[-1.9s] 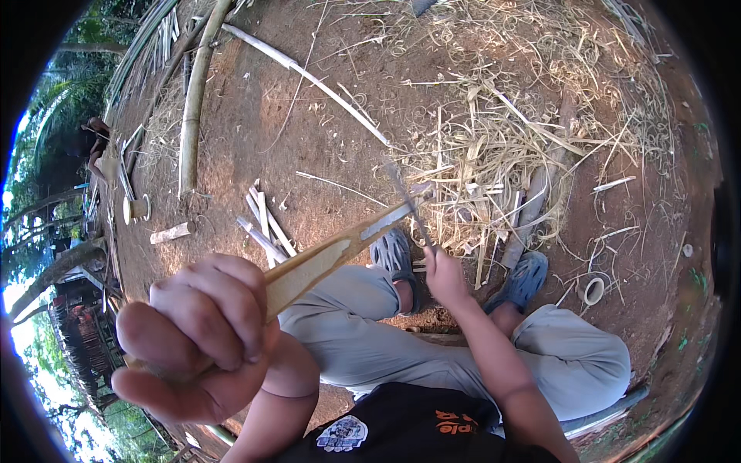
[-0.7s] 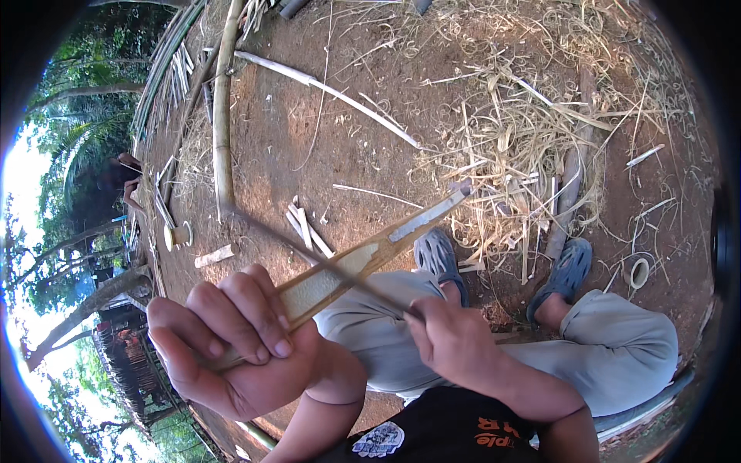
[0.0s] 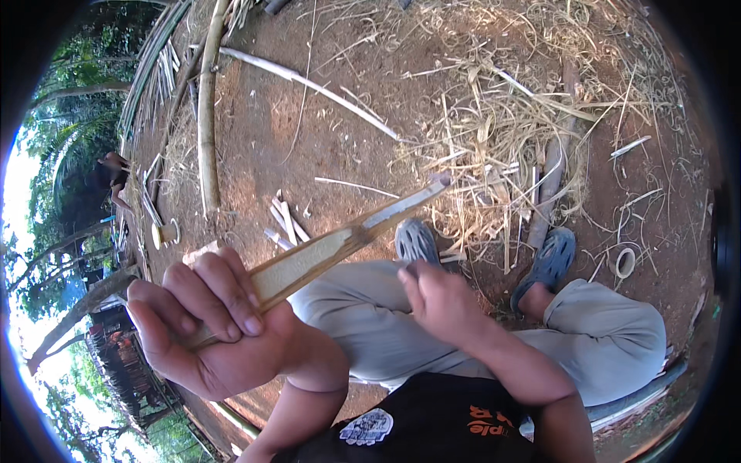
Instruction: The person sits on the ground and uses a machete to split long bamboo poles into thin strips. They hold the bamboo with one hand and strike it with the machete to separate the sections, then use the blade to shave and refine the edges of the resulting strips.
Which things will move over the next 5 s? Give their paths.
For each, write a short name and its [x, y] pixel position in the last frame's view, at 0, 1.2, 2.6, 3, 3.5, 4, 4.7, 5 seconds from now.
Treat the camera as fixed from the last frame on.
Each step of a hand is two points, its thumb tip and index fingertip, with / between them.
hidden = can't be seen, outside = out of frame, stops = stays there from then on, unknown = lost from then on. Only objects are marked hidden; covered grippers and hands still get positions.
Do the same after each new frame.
flat split bamboo strip: [357, 231] [352, 231] [337, 257] [344, 231] [349, 225] [359, 227] [366, 229] [359, 220]
machete with curved wooden handle: [388, 259] [433, 226] [447, 217] [429, 218] [439, 218] [453, 215] [464, 209] [468, 204]
left hand: [134, 322]/[190, 343] [128, 289]/[172, 322] [142, 358]/[186, 359] [139, 336]/[186, 346] [134, 328]/[180, 341] [143, 360]/[187, 347] [149, 347]/[192, 345] [143, 345]/[188, 345]
right hand: [415, 285]/[422, 283] [439, 258]/[444, 261] [458, 248]/[465, 257] [445, 252]/[453, 257] [452, 249]/[460, 258] [461, 241]/[470, 252] [473, 232]/[479, 242] [471, 225]/[475, 237]

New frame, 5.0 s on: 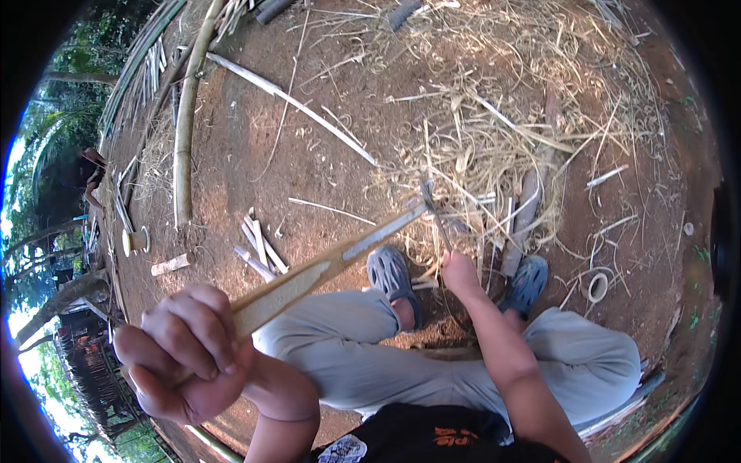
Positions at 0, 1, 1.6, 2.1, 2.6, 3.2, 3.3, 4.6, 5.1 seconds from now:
flat split bamboo strip: [337, 258] [323, 267] [321, 260] [150, 392] [38, 333] hidden hidden [470, 14] [464, 9]
machete with curved wooden handle: [440, 227] [432, 233] [442, 230] [438, 223] [430, 196] [596, 104] [598, 111] [445, 126] [443, 120]
left hand: [126, 385]/[169, 382] [121, 354]/[157, 360] [114, 345]/[152, 354] unknown
right hand: [443, 248]/[447, 259] [437, 251]/[445, 256] [448, 256]/[452, 262] [453, 242]/[460, 253] [411, 309]/[404, 258] [534, 132]/[529, 138] [543, 132]/[539, 142] [496, 161]/[504, 144] [495, 158]/[508, 145]

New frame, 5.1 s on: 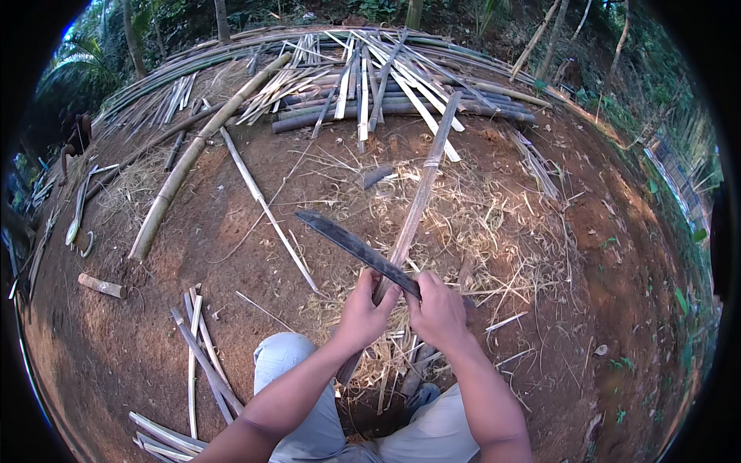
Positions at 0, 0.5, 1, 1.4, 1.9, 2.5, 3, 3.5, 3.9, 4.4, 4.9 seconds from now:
flat split bamboo strip: [418, 203] [418, 202] [441, 215] [439, 216] [421, 256] [393, 257] [387, 279] [381, 299] [376, 287] [389, 317] [379, 309]
machete with curved wooden handle: [383, 266] [373, 293] [440, 233] [402, 287] [354, 349] [370, 299] [366, 308] [456, 230] [427, 251] [459, 270] [351, 317]
left hand: [396, 287]/[384, 274] [397, 301]/[388, 289] [400, 329]/[390, 305] [370, 353]/[363, 327] [337, 389]/[330, 365] [335, 390]/[327, 379] [319, 411]/[310, 386] [311, 429]/[302, 407] [313, 414]/[304, 394] [347, 366]/[341, 351] [360, 334]/[373, 347]
right hand: [408, 294]/[418, 287] [414, 295]/[417, 294] [462, 263]/[460, 263] [449, 277]/[450, 279] [398, 337]/[400, 338] [418, 301]/[415, 305] [410, 308]/[410, 312] [447, 272]/[445, 270] [403, 276]/[403, 293] [420, 284]/[416, 309] [392, 330]/[402, 324]

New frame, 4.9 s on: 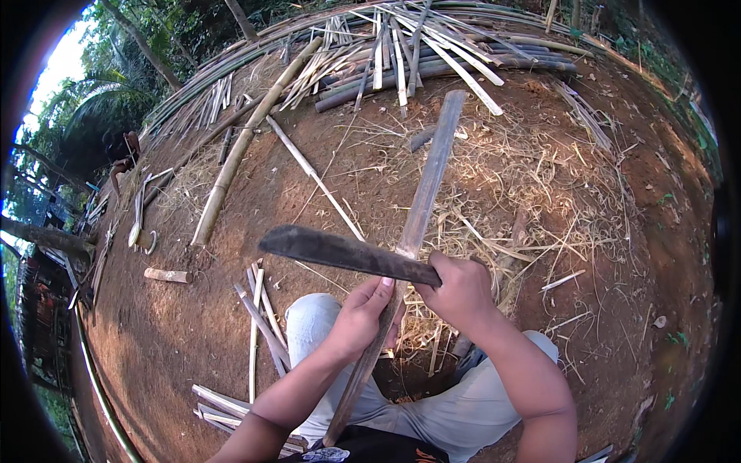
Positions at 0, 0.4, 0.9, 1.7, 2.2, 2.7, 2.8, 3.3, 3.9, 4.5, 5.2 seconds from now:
flat split bamboo strip: [406, 252] [403, 267] [410, 269] [377, 284] [398, 275] [404, 275] [407, 286] [410, 293] [387, 284] [387, 269] [406, 252]
machete with curved wooden handle: [382, 263] [378, 292] [388, 276] [500, 173] [375, 269] [388, 257] [441, 181] [430, 209] [375, 291] [382, 268] [404, 241]
left hand: [387, 277]/[403, 292] [390, 295]/[396, 300] [397, 294]/[393, 308] [379, 297]/[376, 323] [401, 307]/[392, 331] [407, 308]/[396, 336] [408, 312]/[393, 342] [409, 327]/[393, 353] [390, 309]/[403, 321] [393, 290]/[387, 314] [412, 267]/[404, 291]
right hand: [424, 275]/[434, 269] [437, 273]/[435, 271] [448, 264]/[449, 263] [488, 219]/[495, 227] [426, 267]/[426, 268] [451, 233]/[447, 237] [471, 216]/[466, 219] [479, 209]/[476, 209] [424, 285]/[424, 288] [429, 246]/[429, 252] [454, 221]/[455, 227]

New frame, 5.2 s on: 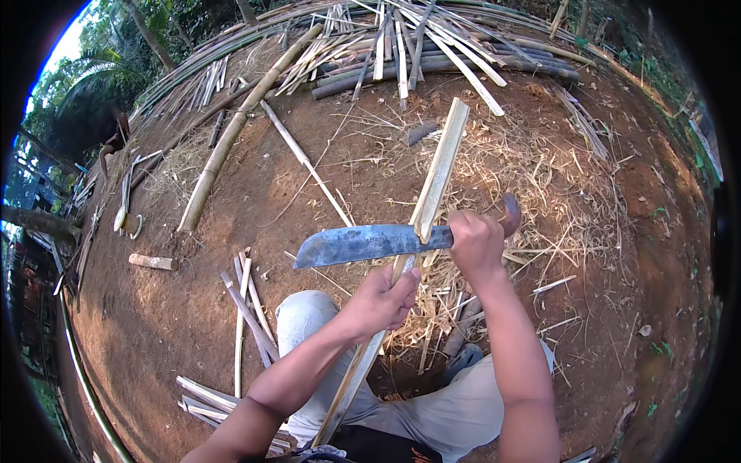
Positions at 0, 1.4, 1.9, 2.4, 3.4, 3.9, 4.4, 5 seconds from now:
flat split bamboo strip: [411, 252] [422, 269] [422, 277] [428, 289] [441, 318] [421, 247] [427, 272] [422, 281]
machete with curved wooden handle: [405, 240] [446, 193] [431, 218] [450, 221] [446, 209] [443, 203] [414, 233] [462, 184]
left hand: [417, 268]/[407, 293] [426, 285]/[418, 308] [426, 298]/[420, 323] [432, 315]/[419, 340] [441, 339]/[424, 360] [430, 267]/[424, 289] [446, 308]/[425, 314] [437, 324]/[416, 321]
right hand: [458, 222]/[458, 228] [479, 228]/[475, 231] [476, 236]/[477, 237] [511, 209]/[507, 208] [525, 209]/[524, 212] [481, 234]/[478, 236] [466, 233]/[465, 229] [484, 220]/[479, 228]

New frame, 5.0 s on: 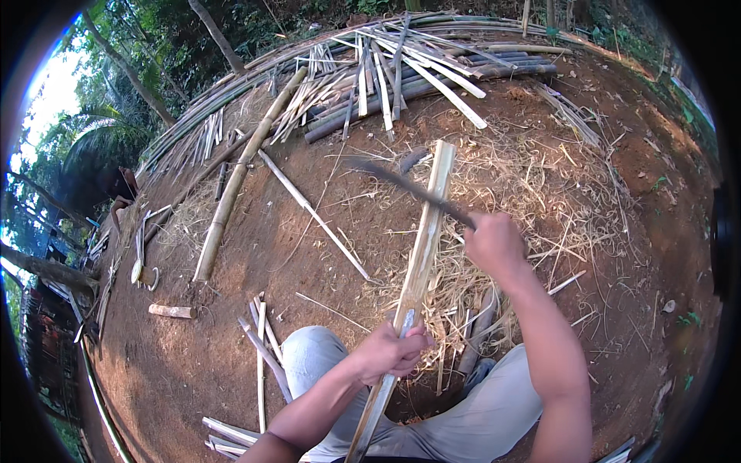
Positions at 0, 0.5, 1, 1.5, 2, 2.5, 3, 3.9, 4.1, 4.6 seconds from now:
flat split bamboo strip: [410, 302] [400, 272] [405, 260] [443, 258] [431, 289] [419, 265] [426, 265] [423, 260] [434, 267] [427, 266]
machete with curved wooden handle: [441, 205] [486, 179] [452, 210] [489, 202] [447, 257] [426, 301] [435, 273] [422, 283] [453, 210] [448, 230]
left hand: [431, 342]/[409, 341] [418, 295]/[405, 310] [414, 266]/[414, 279] [432, 307]/[438, 319] [437, 315]/[435, 319] [427, 308]/[423, 316] [429, 310]/[423, 319] [427, 313]/[420, 321] stops
right hand: [468, 235]/[466, 244] [488, 215]/[492, 221] [430, 240]/[443, 256] [459, 232]/[462, 248] [466, 270]/[473, 276] [460, 281]/[469, 285] [464, 265]/[469, 271] [457, 265]/[469, 269] [470, 246]/[474, 254] [469, 251]/[476, 254]

